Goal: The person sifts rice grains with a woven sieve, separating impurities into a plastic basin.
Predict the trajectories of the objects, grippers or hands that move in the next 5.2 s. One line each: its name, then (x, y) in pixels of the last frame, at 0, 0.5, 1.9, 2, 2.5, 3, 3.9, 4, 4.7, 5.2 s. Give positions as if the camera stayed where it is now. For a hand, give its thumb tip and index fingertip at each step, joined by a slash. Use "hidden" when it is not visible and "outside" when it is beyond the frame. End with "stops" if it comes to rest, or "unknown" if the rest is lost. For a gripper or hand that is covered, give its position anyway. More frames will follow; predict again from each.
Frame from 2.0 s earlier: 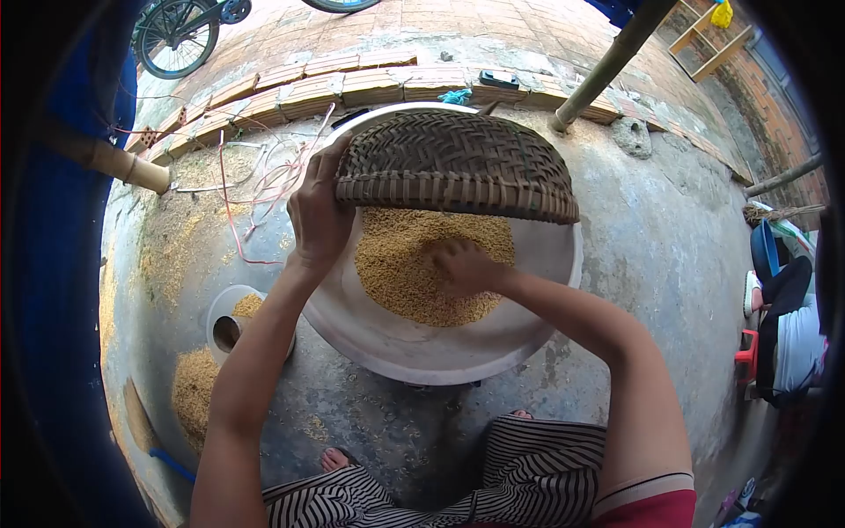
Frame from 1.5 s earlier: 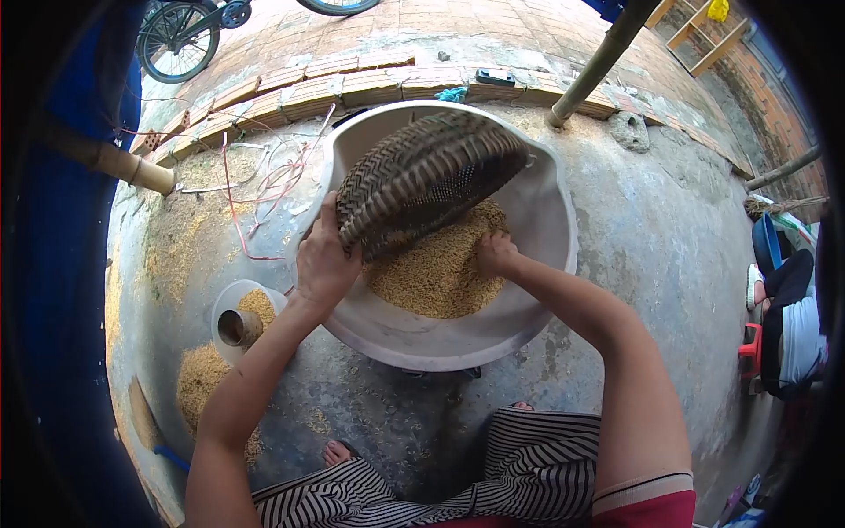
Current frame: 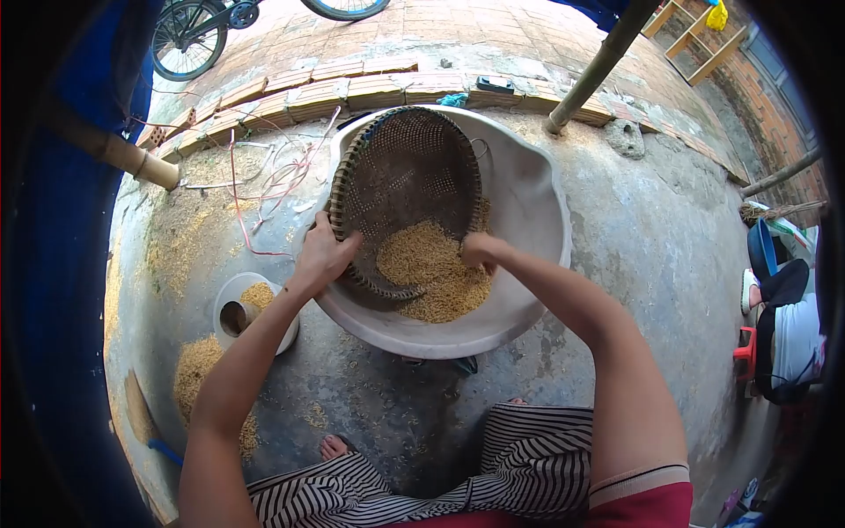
round woven bamboo sieve: (407, 202) (404, 200) (404, 142) (389, 143) (339, 120) (331, 135) (377, 144) (391, 153) (378, 143) (367, 134)
left hand: (355, 232)/(329, 223) (345, 233)/(323, 219) (341, 186)/(350, 194) (334, 180)/(342, 186) (302, 175)/(304, 173) (299, 188)/(298, 184) (327, 196)/(311, 177) (337, 199)/(322, 181) (330, 196)/(316, 185) (324, 191)/(316, 183)
right hand: (466, 263)/(470, 265) (442, 233)/(443, 236) (530, 134)/(501, 149) (516, 165)/(494, 177) (375, 277)/(369, 252) (395, 292)/(395, 274) (420, 228)/(421, 248) (425, 199)/(422, 219) (469, 254)/(478, 262) (388, 307)/(400, 298)

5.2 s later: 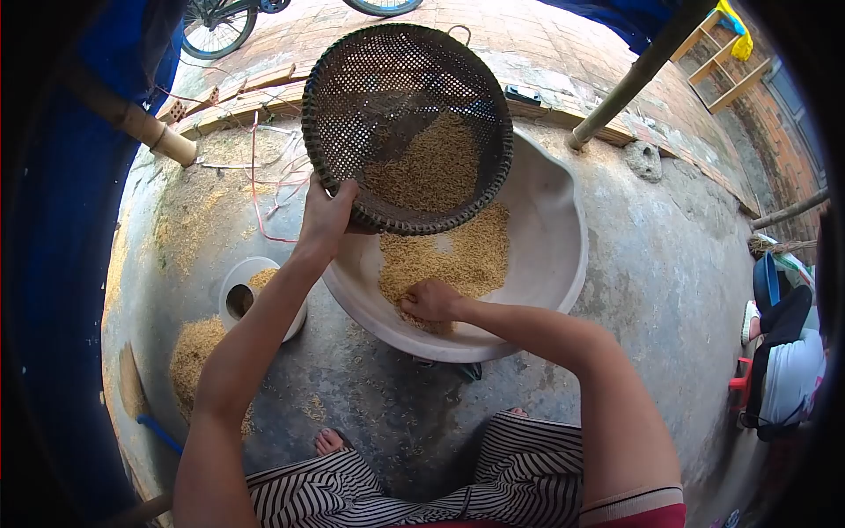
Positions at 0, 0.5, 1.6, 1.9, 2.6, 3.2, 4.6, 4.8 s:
round woven bamboo sieve: (408, 129) (438, 183) (374, 275) (370, 277) (394, 275) stops
large grey plastic basin: (453, 243) (453, 243) (453, 243) (453, 243) (429, 240) (412, 231) (411, 211) (414, 205)
green cloth strap: (470, 371) (470, 371) (470, 371) (470, 371) (470, 371) (470, 371) (382, 319) (365, 314)
left hand: (351, 181)/(342, 173) (372, 220)/(362, 200) (323, 305)/(327, 303) (336, 284)/(337, 286) (311, 273)/(299, 249) (280, 230)/(285, 233) (356, 310)/(360, 303) (332, 312)/(330, 307)
right hand: (401, 305)/(413, 297) (455, 226)/(469, 245) (449, 263)/(459, 261) (418, 276)/(422, 268) (413, 310)/(433, 305) (397, 355)/(382, 312) (423, 284)/(419, 276) (441, 278)/(439, 272)

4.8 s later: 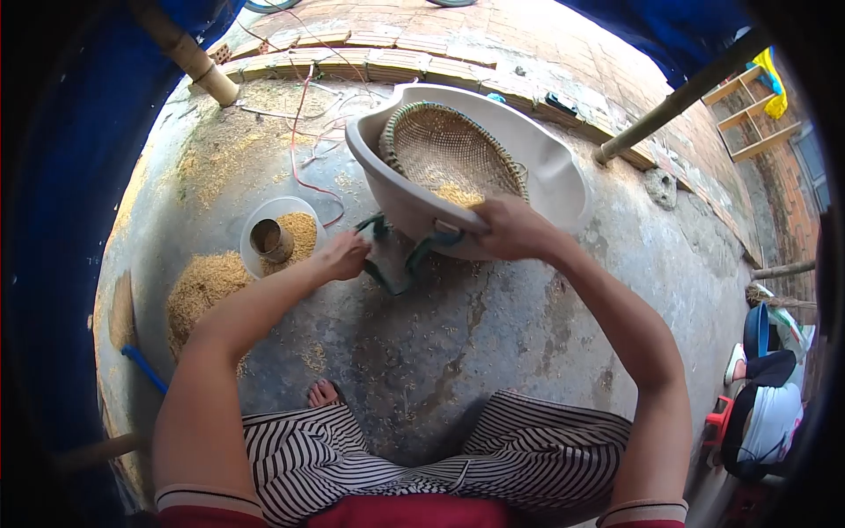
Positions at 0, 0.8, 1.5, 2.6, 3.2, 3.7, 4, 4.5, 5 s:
round woven bamboo sieve: (452, 158) (452, 158) (450, 235) (479, 192) (449, 183) (474, 177) (450, 172) (507, 181) (483, 177)
large grey plastic basin: (465, 169) (464, 215) (456, 238) stops
green cloth strap: (389, 268) (306, 216) (309, 275) stops
left hand: (357, 261)/(356, 256) (279, 182)/(284, 147) (384, 194)/(384, 165) (388, 160)/(393, 144) (375, 141)/(380, 114) (383, 152)/(382, 123) (371, 147)/(378, 129) (411, 154)/(413, 142) (405, 132)/(408, 117)
right hand: (482, 233)/(480, 229) (456, 333)/(455, 330) (496, 276)/(516, 285) (551, 217)/(554, 210) (534, 236)/(527, 233) (551, 207)/(549, 201) (551, 205)/(544, 199) (593, 187)/(587, 185) (590, 209)/(584, 203)

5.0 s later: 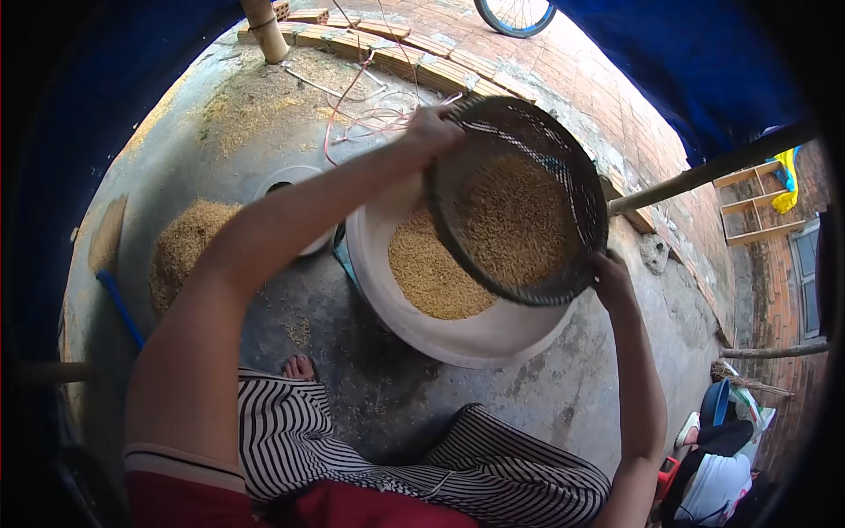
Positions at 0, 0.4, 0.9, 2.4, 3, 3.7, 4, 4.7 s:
round woven bamboo sieve: (516, 201) (494, 189) (513, 213) (494, 202) (460, 194) (462, 199) (467, 219) (477, 206)
left hand: (462, 141)/(466, 128) (446, 126)/(450, 117) (451, 146)/(445, 125) (439, 138)/(442, 111) (416, 129)/(419, 113) (419, 128)/(422, 98) (411, 153)/(417, 117) (403, 152)/(412, 121)
right hand: (596, 253)/(591, 247) (582, 251)/(575, 246) (574, 260)/(568, 260) (552, 243)/(546, 242) (543, 248)/(536, 249) (546, 250)/(539, 250) (553, 250)/(550, 243) (568, 238)/(565, 244)

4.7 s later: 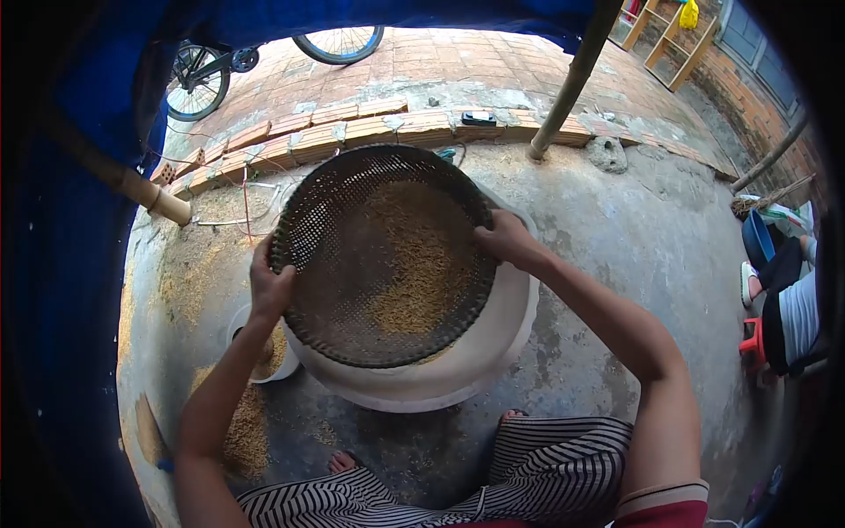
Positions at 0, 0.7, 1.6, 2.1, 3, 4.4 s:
round woven bamboo sieve: (383, 256) (397, 264) (409, 289) (409, 289) (409, 289) (397, 290)
left hand: (285, 263)/(276, 233) (310, 264)/(299, 237) (335, 302)/(334, 276) (337, 306)/(335, 275) (334, 305)/(335, 275) (323, 305)/(316, 301)
right hand: (472, 230)/(478, 235) (480, 257)/(487, 244) (397, 309)/(402, 274) (418, 298)/(412, 289) (435, 301)/(422, 285) (412, 242)/(416, 231)

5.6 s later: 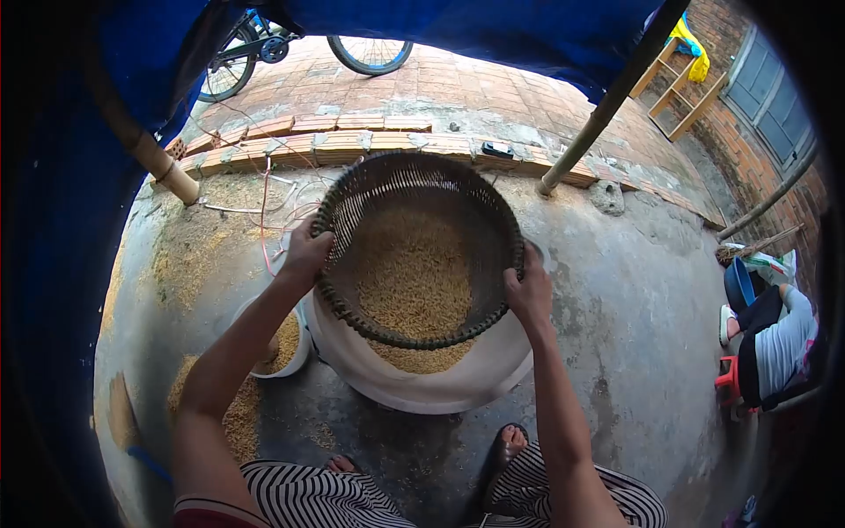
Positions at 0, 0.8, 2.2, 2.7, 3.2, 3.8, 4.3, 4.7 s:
round woven bamboo sieve: (417, 251) (420, 209) (418, 247) (418, 246) (418, 255) (423, 254) (420, 258) (423, 222)
left hand: (329, 236)/(334, 218) (325, 210)/(327, 189) (333, 239)/(336, 219) (333, 236)/(334, 214) (336, 246)/(337, 224) (337, 245)/(338, 227) (336, 244)/(339, 226) (331, 224)/(332, 199)
right hand: (515, 269)/(530, 238) (522, 247)/(545, 215) (511, 264)/(526, 236) (513, 262)/(532, 227) (508, 266)/(522, 233) (522, 264)/(531, 232) (513, 262)/(524, 232) (517, 255)/(538, 229)

